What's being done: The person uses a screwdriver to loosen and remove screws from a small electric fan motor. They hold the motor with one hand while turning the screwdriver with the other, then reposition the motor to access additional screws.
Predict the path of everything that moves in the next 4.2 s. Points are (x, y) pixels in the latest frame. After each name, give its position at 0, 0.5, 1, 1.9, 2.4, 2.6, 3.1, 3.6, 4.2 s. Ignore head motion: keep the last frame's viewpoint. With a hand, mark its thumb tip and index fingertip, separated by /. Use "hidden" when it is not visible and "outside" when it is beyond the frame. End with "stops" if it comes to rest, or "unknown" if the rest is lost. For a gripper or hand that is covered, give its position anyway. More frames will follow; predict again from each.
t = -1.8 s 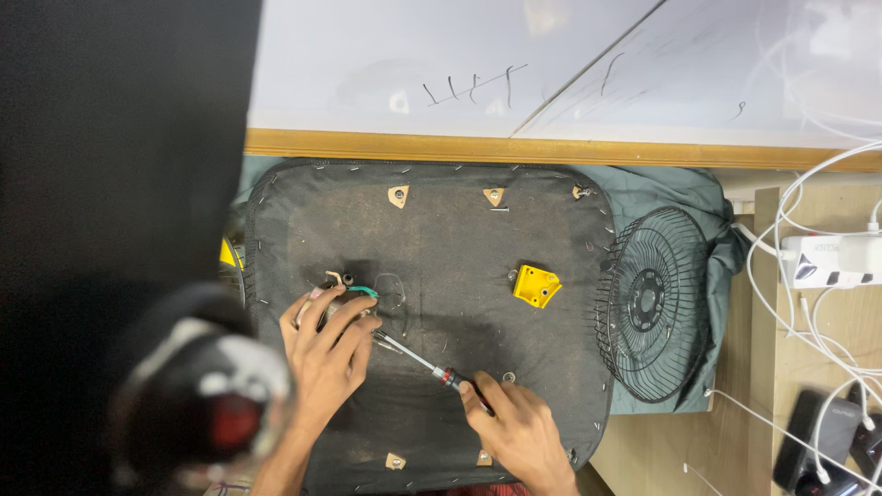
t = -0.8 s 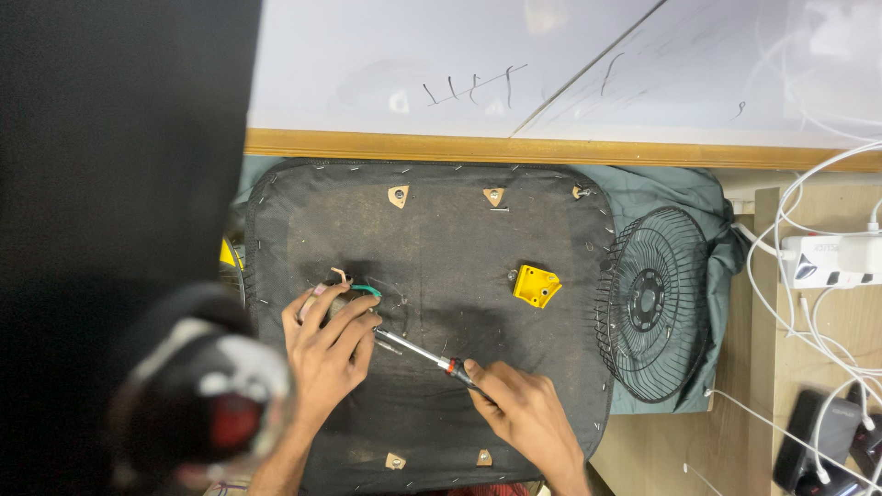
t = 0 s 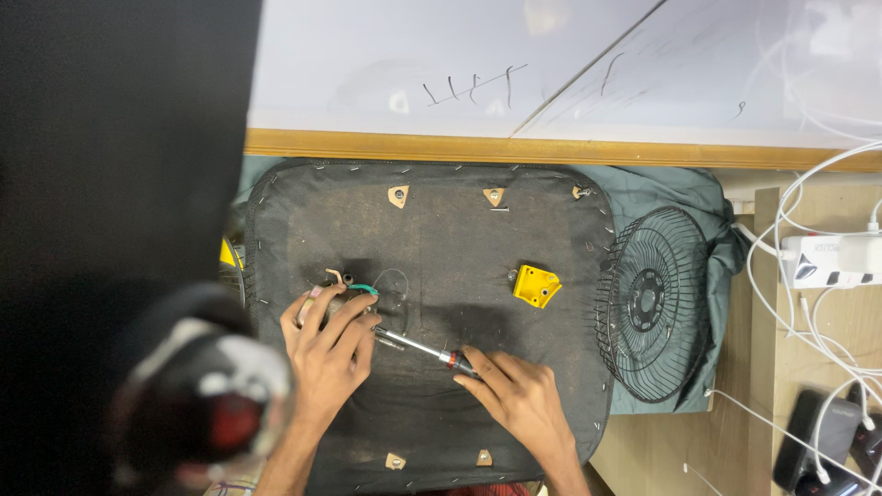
red and black screwdriver: (455, 360) (453, 363) (456, 357) (451, 369) (457, 367) (452, 369) (459, 355) (456, 354) (469, 339)
right hand: (461, 381)/(469, 348) (460, 383)/(467, 359) (463, 374)/(470, 349) (455, 397)/(470, 369) (467, 380)/(468, 362) (458, 405)/(477, 369) (476, 372)/(479, 351) (488, 368)/(481, 345) (578, 326)/(548, 348)

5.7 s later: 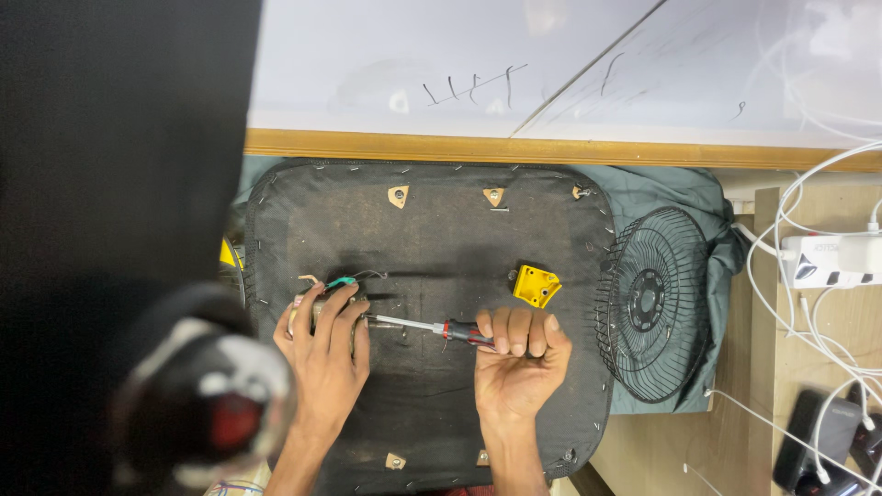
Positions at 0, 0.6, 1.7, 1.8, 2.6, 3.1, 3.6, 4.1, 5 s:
right hand: (553, 321)/(540, 354) (538, 290)/(502, 292) (510, 331)/(502, 319) (506, 332)/(503, 323) (492, 349)/(515, 321) (508, 333)/(507, 323) (498, 344)/(508, 325) (501, 354)/(520, 321) (557, 332)/(539, 372)

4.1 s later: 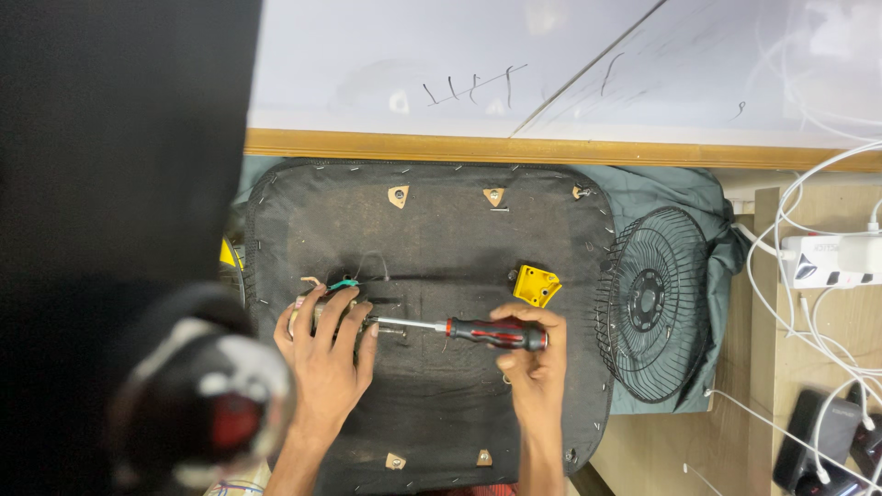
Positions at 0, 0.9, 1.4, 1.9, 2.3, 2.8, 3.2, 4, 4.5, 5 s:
red and black screwdriver: (458, 328) (456, 336) (455, 324) (455, 335) (460, 319) (453, 329) (473, 324) (454, 349) (454, 331) (453, 332)
left hand: (372, 328)/(364, 307) (363, 323)/(357, 308) (364, 322)/(362, 306) (360, 324)/(356, 302) (366, 321)/(369, 309) (357, 319)/(358, 305) (377, 321)/(379, 309) (356, 325)/(356, 313) (368, 331)/(361, 317) (361, 336)/(357, 321)
right hand: (501, 355)/(520, 321) (556, 332)/(539, 372) (553, 321)/(529, 321) (560, 314)/(538, 360) (554, 314)/(527, 301) (535, 322)/(520, 347) (545, 323)/(525, 316) (509, 351)/(501, 377) (506, 318)/(493, 326) (489, 341)/(508, 316)

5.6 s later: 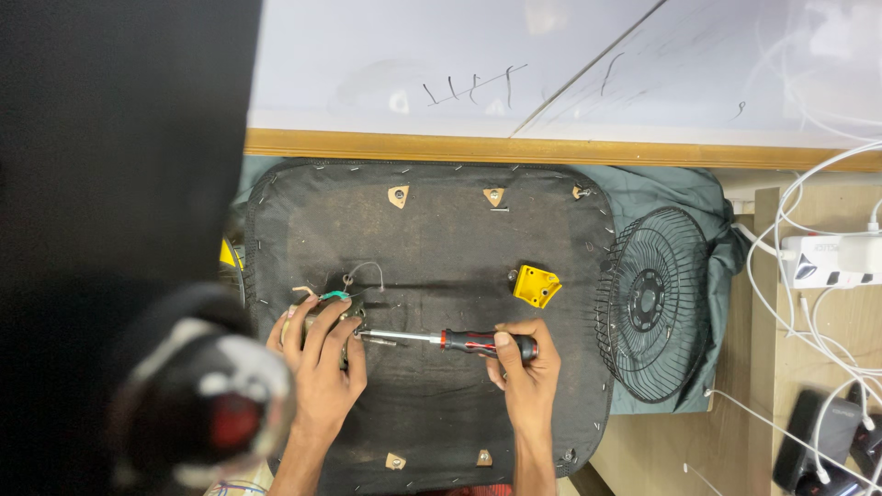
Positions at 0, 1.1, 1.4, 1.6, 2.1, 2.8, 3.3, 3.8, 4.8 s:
red and black screwdriver: (449, 339) (443, 363) (441, 361) (443, 357) (458, 338) (483, 325) (476, 338) stops
small metal fan motor: (325, 338) (325, 343) (326, 342) (328, 338) (334, 331) (345, 335) stops
left hand: (353, 336)/(354, 321) (352, 351)/(329, 310) (373, 352)/(326, 309) (376, 343)/(331, 300) (370, 345)/(360, 297) (378, 361)/(325, 303) (380, 368)/(337, 314) (381, 338)/(382, 322) (390, 334)/(391, 320)
right hand: (500, 335)/(498, 336) (484, 363)/(491, 353) (479, 371)/(492, 356) (477, 388)/(494, 367) (506, 343)/(513, 333) (535, 331)/(529, 323) (520, 338)/(520, 329) (519, 338)/(516, 329) (513, 337)/(510, 330)

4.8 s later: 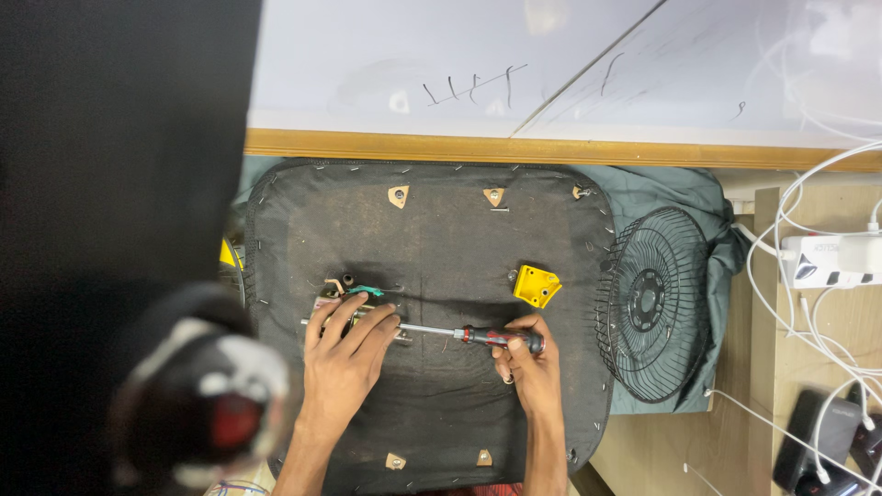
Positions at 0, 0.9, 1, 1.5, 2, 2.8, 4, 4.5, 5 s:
red and black screwdriver: (471, 335) (467, 340) (468, 340) (474, 334) (472, 338) (459, 338) (452, 365) stops
left hand: (391, 334)/(392, 320) (381, 328)/(377, 313) (382, 327)/(381, 313) (382, 320)/(384, 312) (379, 322)/(381, 311) (362, 321)/(369, 313) (364, 322)/(358, 339) (370, 331)/(375, 322) (364, 322)/(356, 338)
right hand: (513, 337)/(511, 330) (525, 329)/(504, 342) (526, 334)/(509, 340) (519, 338)/(514, 330) (533, 330)/(514, 339) (514, 335)/(504, 337) (461, 383)/(469, 353) (470, 386)/(462, 376) (463, 383)/(474, 380)

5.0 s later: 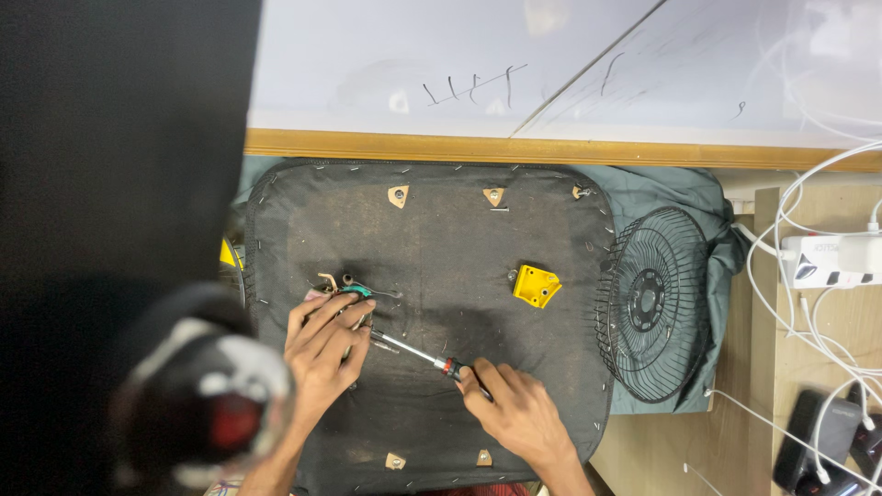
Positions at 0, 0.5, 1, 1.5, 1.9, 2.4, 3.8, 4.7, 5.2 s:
left hand: (364, 322)/(356, 338) (365, 325)/(371, 320) (362, 323)/(366, 324) (370, 329)/(375, 321) (373, 323)/(368, 333) (365, 327)/(370, 315) stops
right hand: (463, 383)/(474, 380) (460, 384)/(455, 381) (474, 384)/(465, 359) (459, 380)/(461, 373) (461, 376)/(467, 351) (463, 396)/(457, 361) (472, 396)/(501, 372) (493, 387)/(489, 374) (507, 366)/(499, 360)

